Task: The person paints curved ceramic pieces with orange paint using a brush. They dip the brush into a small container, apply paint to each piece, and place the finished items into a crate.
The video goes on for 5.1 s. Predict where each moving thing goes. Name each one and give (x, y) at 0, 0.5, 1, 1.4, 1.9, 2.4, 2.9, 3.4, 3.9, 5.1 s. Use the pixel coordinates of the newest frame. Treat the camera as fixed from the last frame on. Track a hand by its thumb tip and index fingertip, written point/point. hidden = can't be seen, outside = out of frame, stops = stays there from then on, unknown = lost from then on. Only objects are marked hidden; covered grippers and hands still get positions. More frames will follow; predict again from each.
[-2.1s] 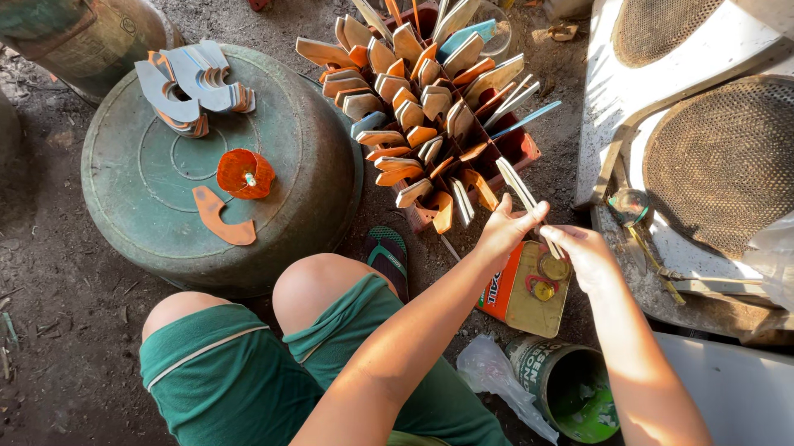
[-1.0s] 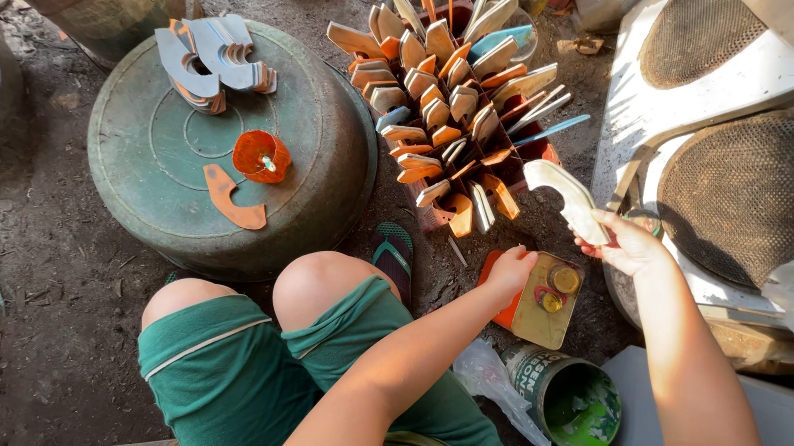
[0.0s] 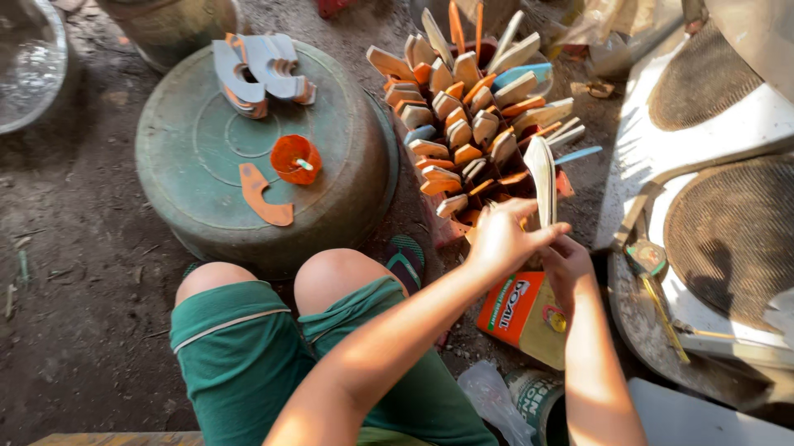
bunch of cream curved pieces: (545, 186) (298, 134) (246, 131) (249, 139) (253, 146) (256, 149) (261, 141) (267, 139) stops
teal and white brush: (303, 164) (303, 164) (294, 164) (288, 164) (314, 163) (333, 176) (315, 179) (300, 178) (299, 175) (322, 160)
left hand: (570, 233)/(552, 212) (284, 152)/(277, 143) (230, 153)/(224, 145) (239, 160)/(237, 158) (240, 161)/(235, 154) (241, 163)/(232, 139) (242, 151)/(223, 113) (252, 153)/(235, 111) (256, 153)/(243, 110) (255, 161)/(259, 154)
right hand: (540, 245)/(535, 238) (350, 182)/(353, 161) (287, 180)/(303, 167) (292, 155)/(295, 153) (333, 167)/(335, 156) (353, 180)/(349, 191) (332, 192)/(332, 185) (319, 189)/(321, 182) (320, 186)/(320, 179) (342, 183)/(345, 177)

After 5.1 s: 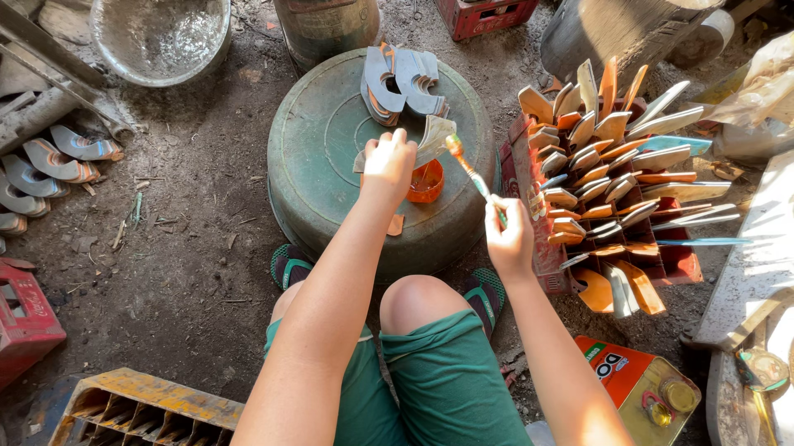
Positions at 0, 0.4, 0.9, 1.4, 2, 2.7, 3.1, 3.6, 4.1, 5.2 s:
bunch of cream curved pieces: (424, 149) (427, 154) (429, 154) (397, 132) (411, 123) (690, 272) (695, 318) (695, 313) (730, 346) (675, 280)
teal and white brush: (476, 181) (477, 180) (493, 166) (447, 179) (439, 182) (431, 185) stops
left hand: (403, 165)/(408, 160) (404, 166)/(410, 164) (405, 165)/(411, 164) (384, 166)/(385, 147) (408, 160)/(400, 129) (719, 315)/(712, 286) (726, 344)/(694, 311) (712, 338)/(657, 290) (726, 383)/(714, 324) (601, 398)/(593, 366)
right hand: (490, 208)/(495, 203) (490, 201)/(496, 198) (501, 190)/(505, 186) (465, 190)/(470, 187) (413, 169)/(434, 151) (665, 343)/(658, 328) (688, 376)/(674, 368) (680, 374)/(669, 361) (718, 402)/(690, 385) (695, 301)/(676, 315)

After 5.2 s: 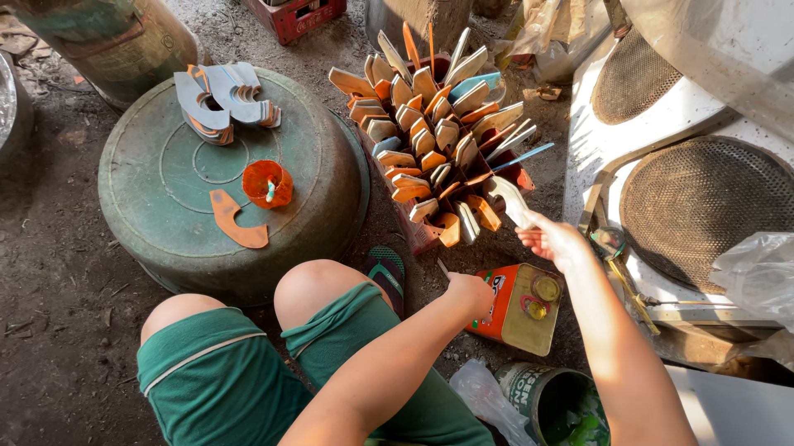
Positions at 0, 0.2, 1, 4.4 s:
right hand: (529, 213)/(523, 231) (505, 197)/(507, 216) (497, 187)/(503, 208) (540, 339)/(547, 339)

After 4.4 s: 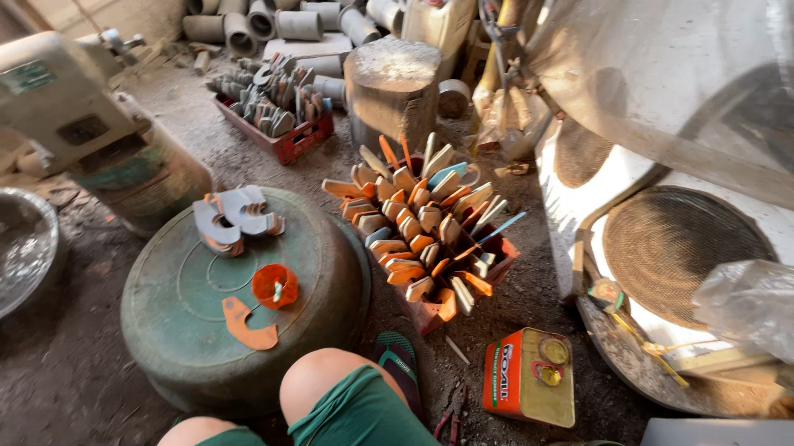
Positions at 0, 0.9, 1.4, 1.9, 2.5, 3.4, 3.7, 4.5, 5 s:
teal and white brush: (277, 291) (277, 291) (279, 286) (280, 267) (282, 249) (304, 270) (311, 265) (299, 253) (300, 242)
orange curved piece: hidden (249, 336) (257, 319) (225, 276) (201, 280) (233, 276) (221, 270) (244, 269) (257, 257)
right hand: (552, 400)/(560, 400) (288, 418)/(286, 405) (284, 302)/(284, 299) (274, 263)/(283, 261) (300, 234)/(297, 238) (322, 265)/(319, 269) (341, 267)/(336, 267) (326, 262)/(329, 259) (318, 250)/(316, 243)

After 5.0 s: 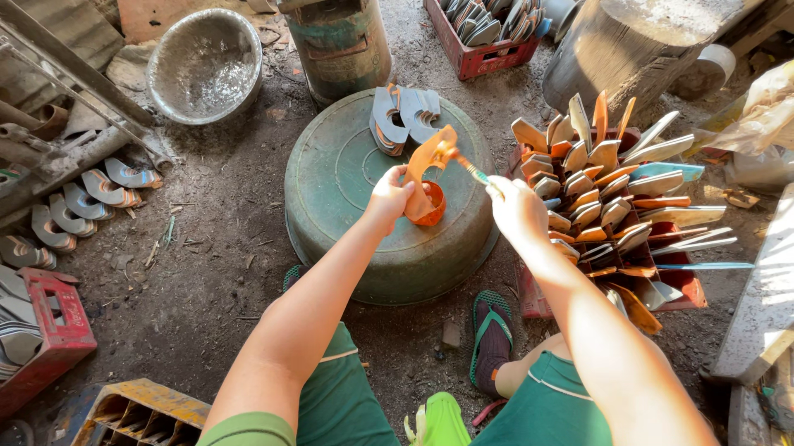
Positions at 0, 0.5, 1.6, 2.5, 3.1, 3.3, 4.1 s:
teal and white brush: (475, 172) (472, 166) (495, 144) (474, 152) (453, 168) (464, 162) (472, 166)
orange curved piece: (419, 167) (427, 161) (429, 151) (426, 152) (421, 150) (421, 150) (395, 150)
left hand: (413, 184)/(412, 170) (418, 180)/(415, 159) (416, 169)/(417, 149) (414, 170)/(415, 161) (413, 166)/(414, 156) (412, 166)/(414, 157) (381, 152)/(392, 151)
right hand: (489, 190)/(489, 181) (486, 181)/(485, 182) (508, 164)/(507, 152) (479, 174)/(484, 175) (473, 179)/(477, 179) (480, 178)/(477, 166) (489, 174)/(494, 179)

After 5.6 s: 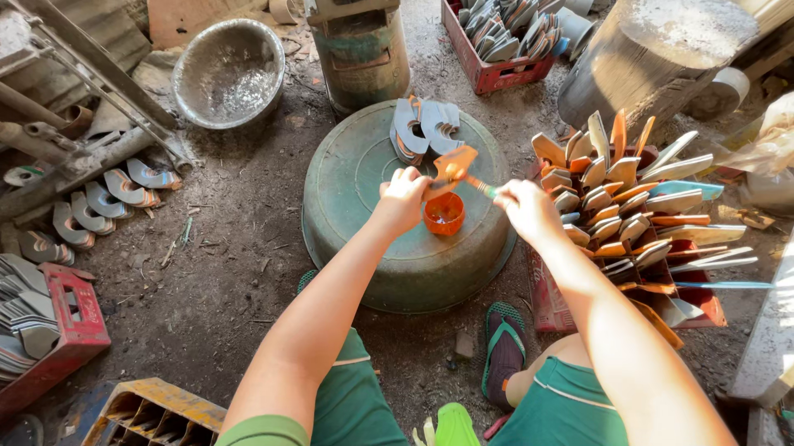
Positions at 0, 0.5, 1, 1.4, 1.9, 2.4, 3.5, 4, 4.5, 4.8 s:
teal and white brush: (481, 186) (486, 182) (493, 176) (480, 186) (495, 173) (504, 161) (489, 173) (480, 187) (482, 168) (473, 202)
orange curved piece: (443, 177) (447, 174) (457, 176) (450, 170) (453, 168) (452, 160) (442, 165) (442, 165) (427, 149) (436, 148)
left hand: (419, 199)/(429, 183) (418, 202)/(434, 181) (428, 202)/(443, 180) (425, 197)/(439, 175) (423, 198)/(438, 175) (425, 190)/(439, 166) (428, 197)/(410, 143) (429, 197)/(400, 137) (435, 192)/(390, 138) (437, 194)/(400, 131)
right hand: (500, 197)/(503, 192) (501, 193)/(506, 189) (498, 188)/(503, 184) (499, 194)/(499, 186) (508, 184)/(508, 178) (511, 176)/(513, 175) (502, 183)/(504, 177) (496, 193)/(498, 185) (492, 187)/(490, 185) (497, 204)/(493, 208)

